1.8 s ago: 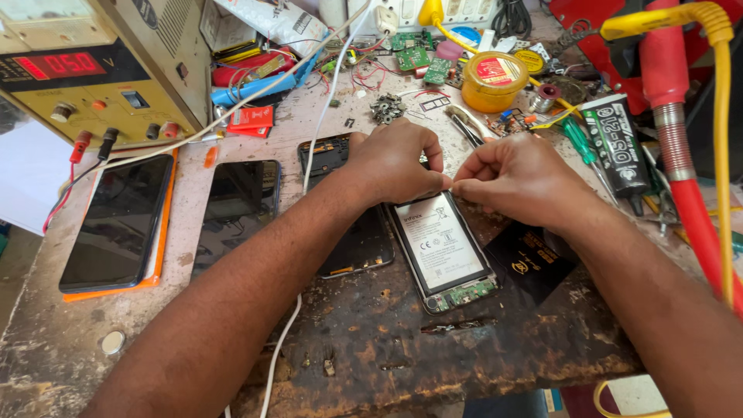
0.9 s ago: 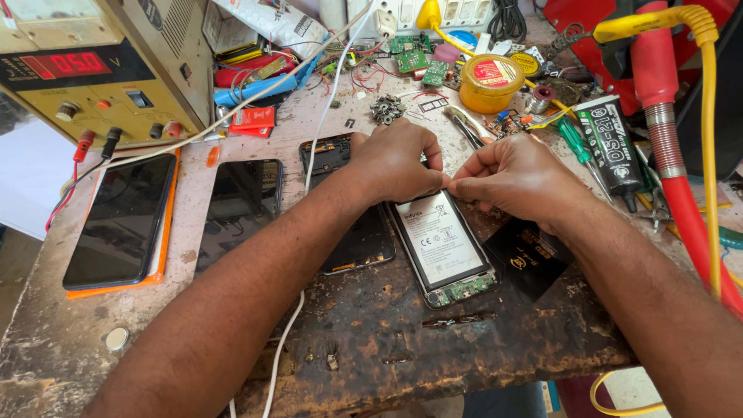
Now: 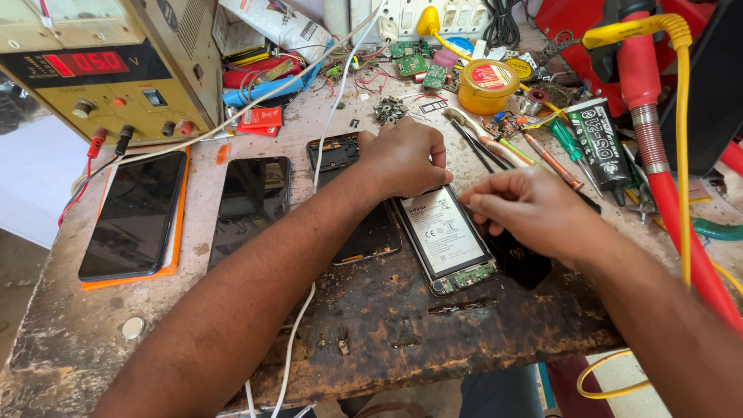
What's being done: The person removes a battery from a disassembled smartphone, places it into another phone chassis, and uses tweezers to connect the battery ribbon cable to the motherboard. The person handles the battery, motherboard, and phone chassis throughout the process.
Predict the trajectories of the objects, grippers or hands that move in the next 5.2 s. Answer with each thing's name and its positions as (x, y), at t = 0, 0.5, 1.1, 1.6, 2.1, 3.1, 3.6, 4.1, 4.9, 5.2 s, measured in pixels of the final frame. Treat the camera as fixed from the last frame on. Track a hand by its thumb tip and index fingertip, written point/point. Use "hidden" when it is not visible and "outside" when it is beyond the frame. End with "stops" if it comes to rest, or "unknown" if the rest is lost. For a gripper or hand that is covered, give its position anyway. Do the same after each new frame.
left hand: (448, 183)/(434, 176) (434, 256)/(449, 205) (444, 259)/(467, 214) (440, 261)/(458, 213) (437, 262)/(464, 220) (434, 258)/(488, 247) (440, 254)/(496, 255) (463, 304)/(490, 267) (456, 291)/(478, 266) (456, 277)/(456, 270)
right hand: (468, 202)/(456, 203) (479, 218)/(464, 209) (520, 252)/(507, 236) (515, 264)/(500, 238) (513, 271)/(499, 246) (508, 282)/(505, 253) (502, 286)/(509, 257) (499, 284)/(516, 274) (494, 292)/(494, 269) (494, 292)/(494, 269)

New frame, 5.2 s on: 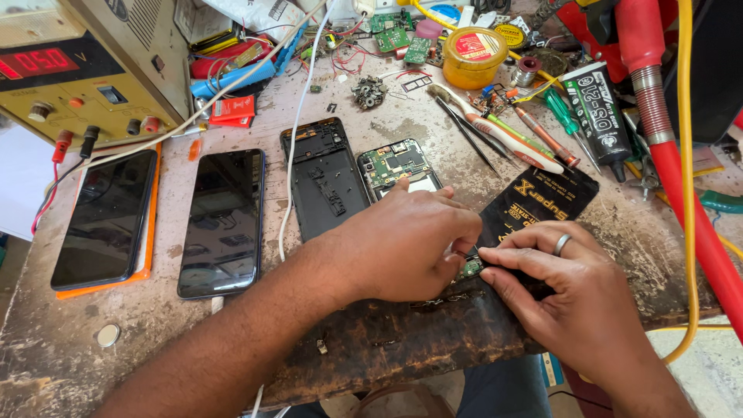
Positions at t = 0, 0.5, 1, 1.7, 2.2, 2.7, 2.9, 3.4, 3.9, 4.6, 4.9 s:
black metal tweezers: (470, 132) (470, 132) (467, 129) (552, 118) (580, 104) (566, 122) (555, 121) (522, 153) (521, 176) (517, 173) (518, 180)
left hand: (451, 263)/(450, 255) (455, 293)/(455, 235) (459, 299)/(466, 239) (449, 291)/(446, 214) (459, 310)/(431, 250) (460, 296)/(440, 252) (460, 303)/(439, 247) (462, 282)/(441, 265) (457, 277)/(437, 267) stops
right hand: (491, 276)/(490, 252) (487, 277)/(486, 253) (490, 169)/(494, 155) (567, 185)/(545, 135) (582, 171)/(561, 133) (543, 179)/(522, 158) (534, 168)/(516, 154) (487, 196)/(489, 167) (474, 212)/(478, 196) (482, 221)/(480, 198) (479, 221)/(479, 198)

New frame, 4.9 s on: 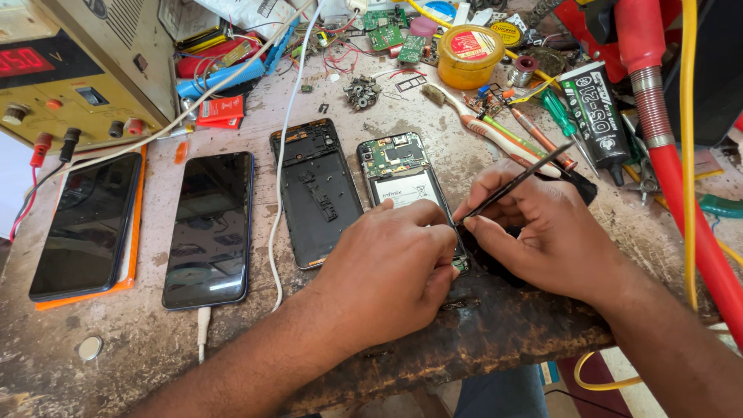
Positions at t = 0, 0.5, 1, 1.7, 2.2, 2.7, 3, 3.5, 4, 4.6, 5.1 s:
black metal tweezers: (514, 182) (518, 210) (533, 238) (523, 249) (535, 211) (528, 186) (529, 181) (524, 186) (523, 186) (519, 192) (511, 167)
left hand: (449, 277)/(433, 269) (451, 277)/(437, 267) (450, 276)/(438, 266) (449, 278)/(440, 267) (449, 277)/(449, 253) (443, 278)/(442, 256) (445, 275)/(448, 249) (446, 277)/(446, 254) (447, 275)/(449, 251) (446, 276)/(444, 256) (446, 272)/(450, 246)
right hand: (475, 223)/(475, 200) (480, 228)/(477, 209) (477, 235)/(473, 215) (474, 245)/(467, 223) (481, 232)/(477, 217) (473, 209)/(469, 196) (473, 201)/(459, 185) (471, 206)/(459, 191) (467, 199)/(456, 186) (462, 200)/(453, 187) (459, 187)/(452, 174)

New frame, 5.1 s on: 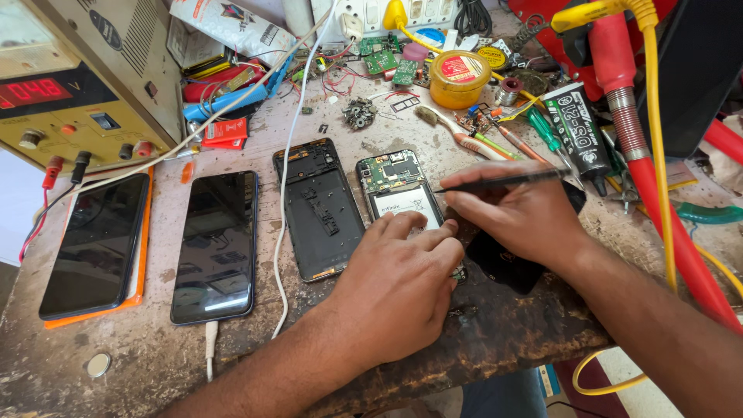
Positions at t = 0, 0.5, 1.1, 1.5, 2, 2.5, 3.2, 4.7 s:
black metal tweezers: (503, 181) (496, 173) (496, 178) (501, 183) (506, 190) (514, 198) (517, 203) (529, 226)
left hand: (444, 284)/(447, 258) (446, 284)/(449, 257) (446, 286)/(447, 260) (448, 285)/(447, 263) (450, 284)/(448, 264) (449, 284)/(447, 267) (440, 287)/(451, 265) (437, 282)/(427, 275)
right hand: (454, 201)/(446, 189) (453, 190)/(441, 179) (452, 191)/(441, 181) (456, 197)/(446, 188) (461, 204)/(451, 195) (464, 212)/(454, 203) (467, 219)/(458, 206) (480, 241)/(469, 229)

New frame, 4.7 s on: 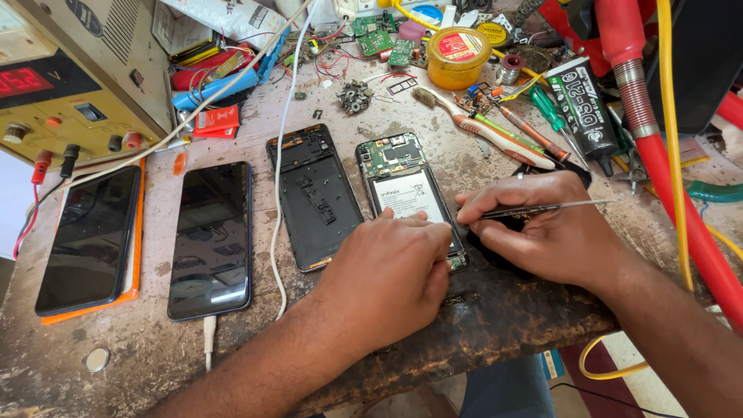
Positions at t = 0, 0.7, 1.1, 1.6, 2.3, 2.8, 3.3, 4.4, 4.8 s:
black metal tweezers: (532, 209) (537, 221) (548, 218) (556, 228) (563, 236) (563, 236) (561, 237) stops
left hand: (439, 268)/(428, 261) (438, 273)/(439, 258) (435, 269)/(442, 250) (435, 267)/(438, 252) (438, 269)/(437, 253) (436, 270)/(436, 255) (439, 264)/(447, 229) (434, 266)/(441, 245) (432, 266)/(436, 250)
right hand: (482, 226)/(470, 214) (488, 237)/(475, 223) (491, 237)/(476, 224) (499, 247)/(484, 236) (503, 257)/(490, 248) (502, 257)/(489, 244) (502, 258)/(488, 248) (500, 258)/(484, 248) (495, 258)/(481, 248)

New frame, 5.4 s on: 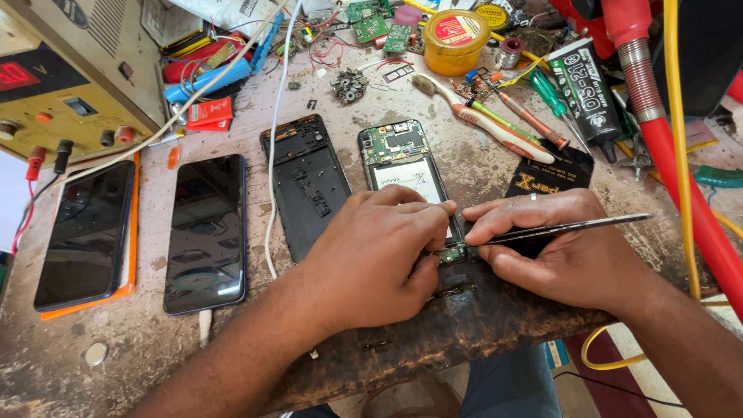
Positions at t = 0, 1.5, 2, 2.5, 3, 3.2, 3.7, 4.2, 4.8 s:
open smartphone chassis with white battery: (410, 193) (422, 193) stops
black metal tweezers: (553, 230) (531, 193) (512, 175) (512, 175) (504, 173) stops
left hand: (430, 264)/(427, 249) (424, 253)/(422, 228) (424, 253)/(429, 225) (422, 251)/(432, 222) (428, 249)/(430, 223) stops
right hand: (491, 253)/(478, 239) (488, 233)/(478, 214) (479, 230)/(474, 210) (479, 230)/(473, 214) (476, 229)/(469, 211) (476, 228)/(468, 212) (468, 233)/(464, 222) stops

